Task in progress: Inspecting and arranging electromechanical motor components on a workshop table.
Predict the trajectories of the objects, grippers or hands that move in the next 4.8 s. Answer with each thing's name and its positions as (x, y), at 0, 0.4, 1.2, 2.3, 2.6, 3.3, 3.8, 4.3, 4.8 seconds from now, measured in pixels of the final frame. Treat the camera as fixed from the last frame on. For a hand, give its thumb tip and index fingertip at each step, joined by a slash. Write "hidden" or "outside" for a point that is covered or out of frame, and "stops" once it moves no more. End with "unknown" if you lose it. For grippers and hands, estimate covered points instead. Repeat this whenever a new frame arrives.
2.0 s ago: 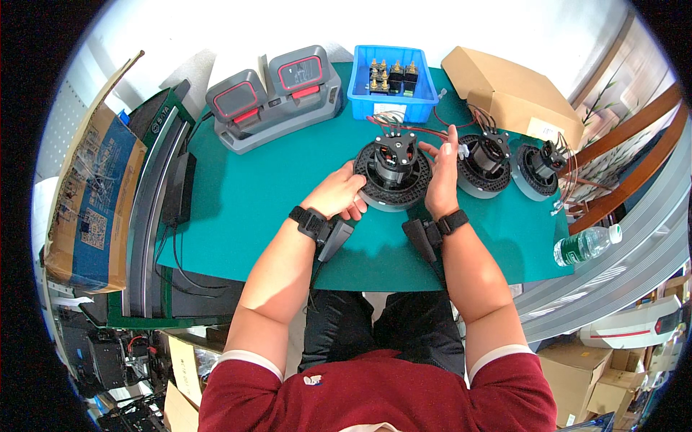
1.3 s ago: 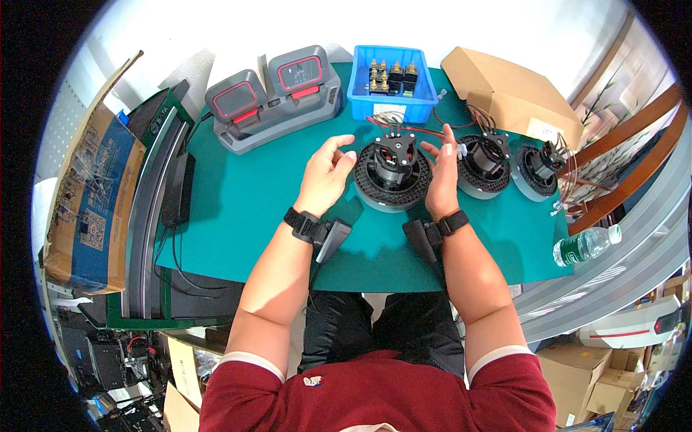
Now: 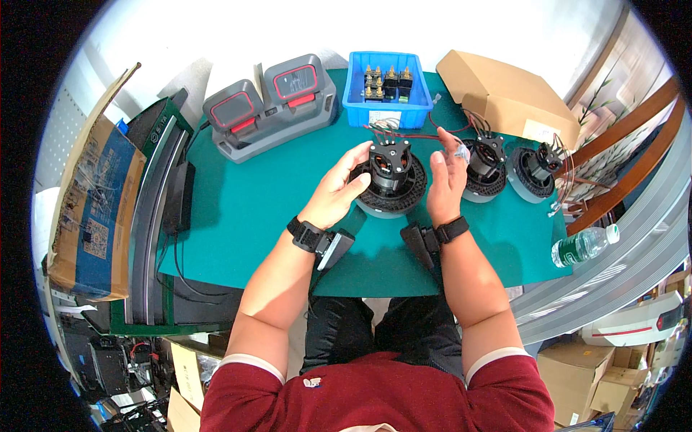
black round motor with grey base and wires: (389, 177) (390, 177) (389, 177) (390, 176) (381, 179) (370, 179) stops
left hand: (371, 177)/(370, 144) (371, 176)/(370, 143) (367, 171)/(366, 140) (356, 182)/(355, 167) (345, 180)/(348, 165) (335, 176)/(339, 162) stops
right hand: (436, 155)/(442, 131) (431, 161)/(423, 161) (438, 152)/(438, 141) (426, 154)/(427, 139) (424, 159)/(424, 143) (410, 181)/(406, 165) (410, 180)/(414, 167) (418, 174)/(422, 159) (417, 161)/(413, 158)

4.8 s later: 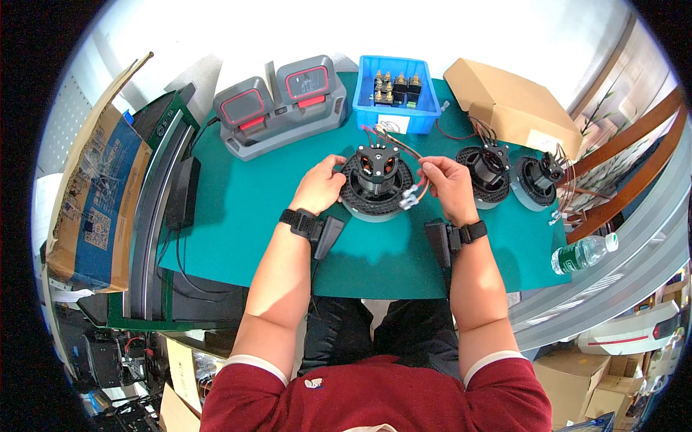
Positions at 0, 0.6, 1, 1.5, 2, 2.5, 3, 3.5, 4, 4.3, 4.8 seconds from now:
right hand: (424, 166)/(420, 163) (403, 197)/(401, 188) (402, 202)/(403, 193) (398, 203)/(404, 196) (395, 212)/(396, 199) (388, 210)/(394, 201) (383, 208)/(385, 202) (425, 168)/(429, 155) (419, 187)/(423, 174) (426, 183)/(430, 173) (411, 169)/(416, 155)

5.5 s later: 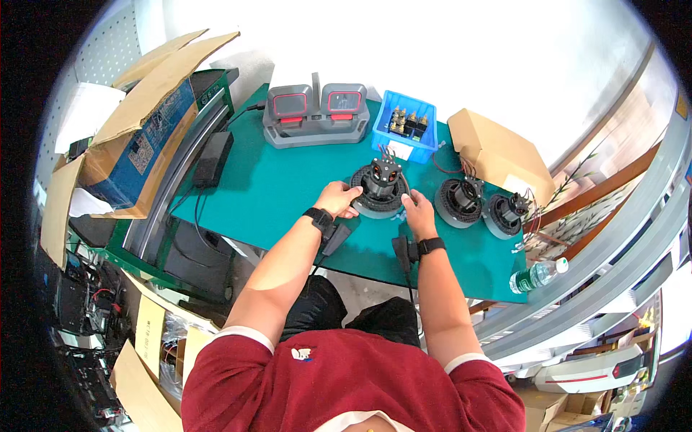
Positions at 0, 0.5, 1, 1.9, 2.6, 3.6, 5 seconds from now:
black round motor with grey base and wires: (379, 188) (378, 188) (377, 188) (259, 158) (249, 163) (242, 166) (242, 166)
left hand: (360, 187)/(354, 193) (358, 187)/(355, 193) (358, 191)/(359, 196) (241, 171)/(241, 174) (238, 182)/(239, 181) (272, 181)/(280, 175) (438, 196)/(435, 203)
right hand: (403, 195)/(409, 192) (431, 249)/(444, 232) (456, 257)/(463, 248) (459, 256)/(465, 249) (458, 260)/(464, 253) (451, 258)/(464, 247) (445, 261)/(450, 251)

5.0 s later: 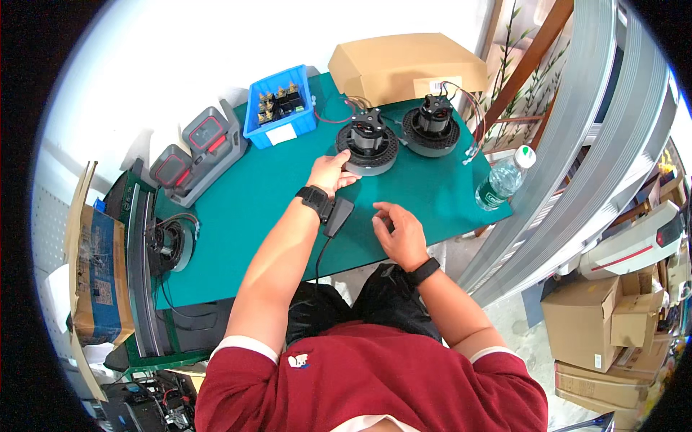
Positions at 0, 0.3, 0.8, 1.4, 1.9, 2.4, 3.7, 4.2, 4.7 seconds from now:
black round motor with grey base and wires: (367, 144) (364, 145) (332, 191) (299, 265) (291, 276) (299, 274) (322, 259) (325, 256) (298, 250)
left hand: (347, 151)/(352, 159) (343, 154)/(347, 157) (305, 202)/(316, 202) (276, 266)/(290, 265) (272, 275)/(285, 272) (280, 278)/(294, 276) (287, 258)/(304, 248) (304, 256)/(316, 246) (288, 267)/(276, 238)
right hand: (378, 221)/(379, 207) (380, 218)/(381, 204) (387, 212)/(393, 189) (355, 252)/(344, 235) (339, 272)/(335, 246) (346, 264)/(342, 242) (348, 275)/(371, 218) (356, 270)/(371, 213) (341, 243)/(347, 206)

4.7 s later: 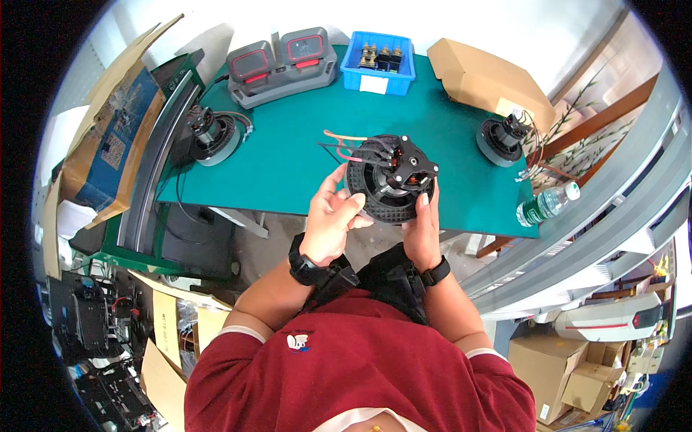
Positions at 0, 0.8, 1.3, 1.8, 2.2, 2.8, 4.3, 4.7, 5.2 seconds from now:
black round motor with grey base and wires: (391, 180) (383, 165) (387, 176) (367, 203) (368, 209) (347, 163) (320, 156) stops
left hand: (359, 196)/(351, 167) (333, 191)/(321, 157) (258, 196)/(269, 180) (316, 175)/(343, 184) (326, 187)/(354, 191) (312, 171)/(327, 154) (311, 189)/(295, 153) (310, 189)/(299, 158) (311, 195)/(294, 153)
right hand: (420, 194)/(429, 167) (420, 167)/(391, 154) (417, 178)/(389, 177) (400, 182)/(369, 184) (396, 186)/(370, 191) (412, 152)/(379, 155) (353, 206)/(354, 171) (352, 219)/(351, 187) (355, 218)/(358, 177)

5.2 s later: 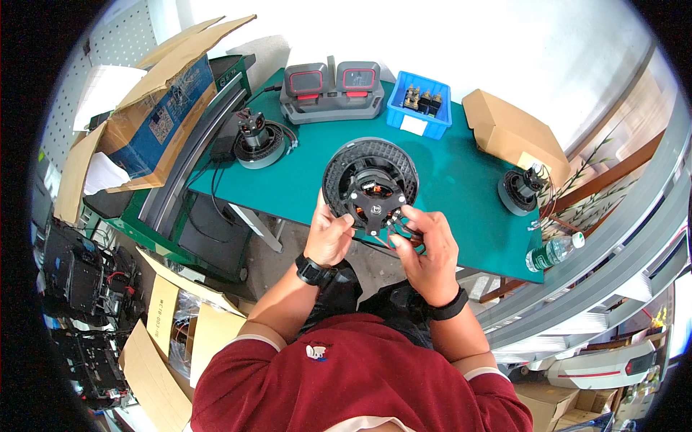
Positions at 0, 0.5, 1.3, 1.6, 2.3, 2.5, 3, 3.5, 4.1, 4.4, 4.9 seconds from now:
black round motor with grey base and wires: (371, 185) (367, 185) (367, 188) (372, 192) (374, 195) (376, 197) (378, 201) (382, 206) (383, 206) (381, 204) (366, 196)
left hand: (354, 215)/(343, 174) (349, 220)/(329, 173) (350, 220)/(333, 176) (355, 222)/(341, 179) (355, 224)/(344, 184) (356, 226)/(345, 185) (359, 230)/(347, 188) (362, 233)/(352, 193) (363, 235)/(352, 190) (361, 232)/(354, 193) (345, 216)/(350, 196)
right hand: (394, 241)/(406, 205) (402, 241)/(416, 188) (402, 242)/(407, 194) (401, 244)/(402, 204) (392, 243)/(387, 226) (396, 246)/(391, 228) (393, 248)/(396, 210) (390, 256)/(390, 229) (391, 262)/(390, 238) (397, 245)/(401, 216) (398, 264)/(402, 236)

